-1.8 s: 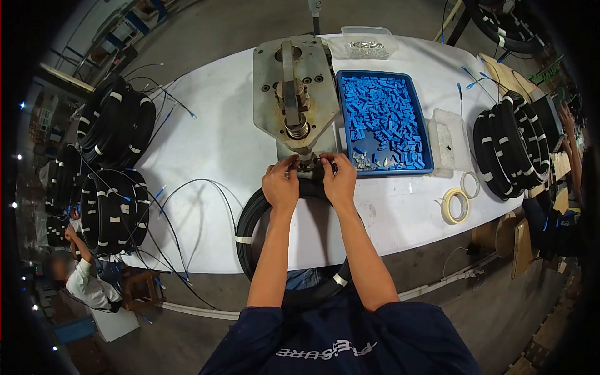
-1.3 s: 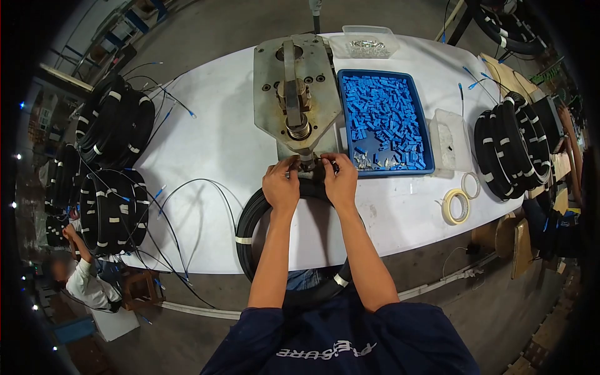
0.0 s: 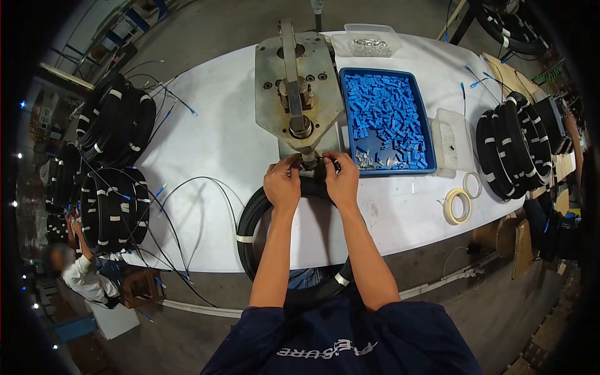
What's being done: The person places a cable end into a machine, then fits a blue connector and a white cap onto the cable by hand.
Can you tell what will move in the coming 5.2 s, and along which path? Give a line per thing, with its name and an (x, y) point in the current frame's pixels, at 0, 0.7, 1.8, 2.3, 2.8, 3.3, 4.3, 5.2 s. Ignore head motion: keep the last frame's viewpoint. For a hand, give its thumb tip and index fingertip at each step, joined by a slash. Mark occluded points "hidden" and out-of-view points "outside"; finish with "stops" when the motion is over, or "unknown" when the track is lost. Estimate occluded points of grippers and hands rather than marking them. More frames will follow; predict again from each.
coiled black cable: (296, 241) (296, 241) (296, 242) (296, 241) (296, 241) (301, 242) (311, 238) (312, 235)
left hand: (293, 165)/(296, 156) (293, 166)/(296, 155) (296, 164)/(296, 156) (295, 165)/(296, 156) (296, 163)/(296, 156) (296, 167)/(293, 161) (378, 179)/(378, 182) (369, 177)/(367, 175)

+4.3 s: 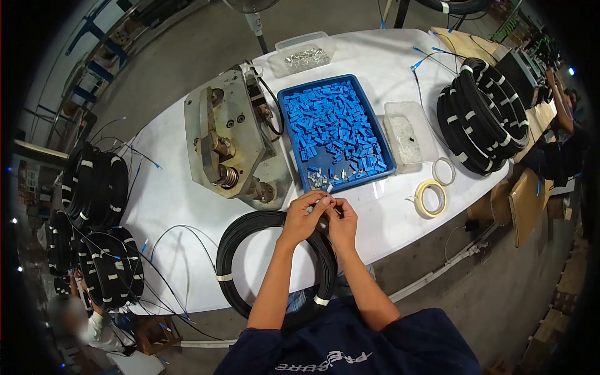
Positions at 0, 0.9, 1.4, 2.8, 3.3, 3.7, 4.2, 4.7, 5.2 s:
blue connector: hidden hidden hidden hidden (314, 156) (315, 194) (312, 207) (314, 209) (319, 214)
small white cap: hidden hidden hidden (313, 179) (306, 179) (306, 202) (306, 207) (308, 208) (312, 206)
left hand: (327, 200)/(330, 201) (320, 199)/(319, 196) (310, 190)/(316, 188) (308, 190)/(316, 193) (305, 188)/(313, 191) (306, 200)/(313, 196) (305, 206)/(314, 196) (308, 207)/(316, 199) (309, 205)/(316, 200)
right hand: (324, 204)/(327, 204) (322, 210)/(329, 204) (328, 178)/(331, 174) (316, 153)/(314, 144) (314, 161)/(313, 151) (316, 199)/(320, 177) (316, 210)/(325, 189) (317, 213)/(326, 193) (324, 219)/(322, 210)

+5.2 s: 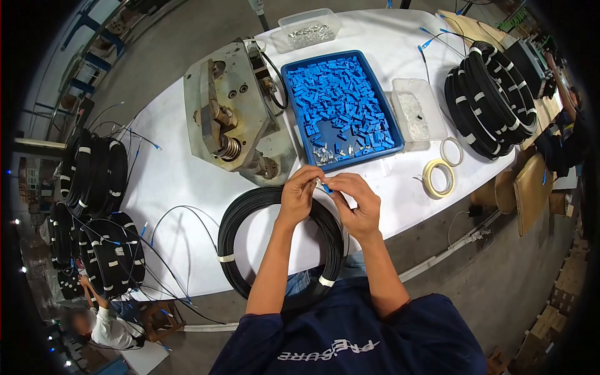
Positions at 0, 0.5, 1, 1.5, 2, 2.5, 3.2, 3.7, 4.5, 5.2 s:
blue connector: (326, 188) (336, 177) (337, 176) (335, 176) (338, 174) (335, 174) (337, 173) (336, 174) (335, 172) (341, 166)
small white cap: (318, 181) (326, 175) (327, 170) (327, 175) (328, 176) (327, 175) (327, 175) (328, 177) (328, 171) (332, 172)
right hand: (332, 194)/(330, 183) (336, 183)/(340, 166) (336, 180)/(340, 170) (333, 183)/(338, 174) (336, 182)/(339, 169) (334, 182)/(337, 168) (337, 179)/(340, 162) (332, 183)/(338, 167) (335, 177)/(337, 163) (341, 171)/(342, 159)

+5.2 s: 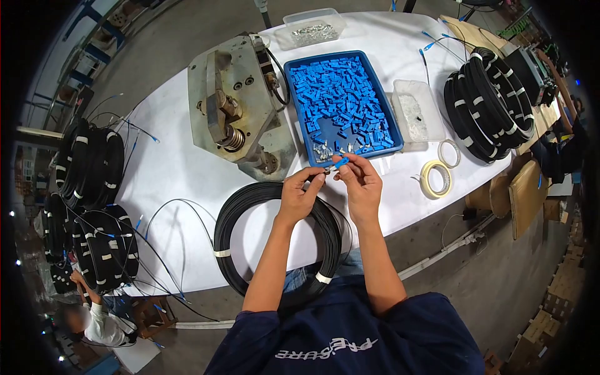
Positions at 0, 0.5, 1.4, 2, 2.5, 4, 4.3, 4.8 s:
blue connector: (342, 162) (343, 161) (336, 170) (331, 170) (335, 167) (338, 167) (344, 158) (335, 166)
right hand: (342, 167)/(344, 155) (345, 164)/(346, 154) (339, 173)/(339, 163) (332, 172)/(331, 165) (336, 168)/(333, 164) (346, 163)/(340, 162) (347, 161)/(345, 156) (340, 165)/(338, 162)

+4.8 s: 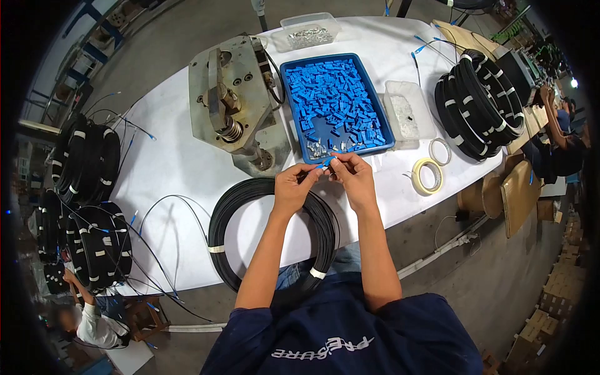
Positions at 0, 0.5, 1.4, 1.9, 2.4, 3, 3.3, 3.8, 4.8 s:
blue connector: (328, 161) (326, 162) (328, 167) (334, 177) (333, 177) (337, 174) stops
left hand: (318, 171)/(318, 168) (318, 171)/(318, 166) (320, 173)/(322, 167) (327, 180)/(329, 172) (328, 182)/(329, 174) (328, 179)/(327, 174) stops
right hand: (333, 160)/(331, 157) (336, 159)/(334, 158) (337, 162)/(338, 168) (340, 172)/(334, 180) (340, 171)/(334, 184) (347, 166)/(339, 184) (343, 165)/(341, 183) (339, 160)/(335, 176) (348, 160)/(341, 180)

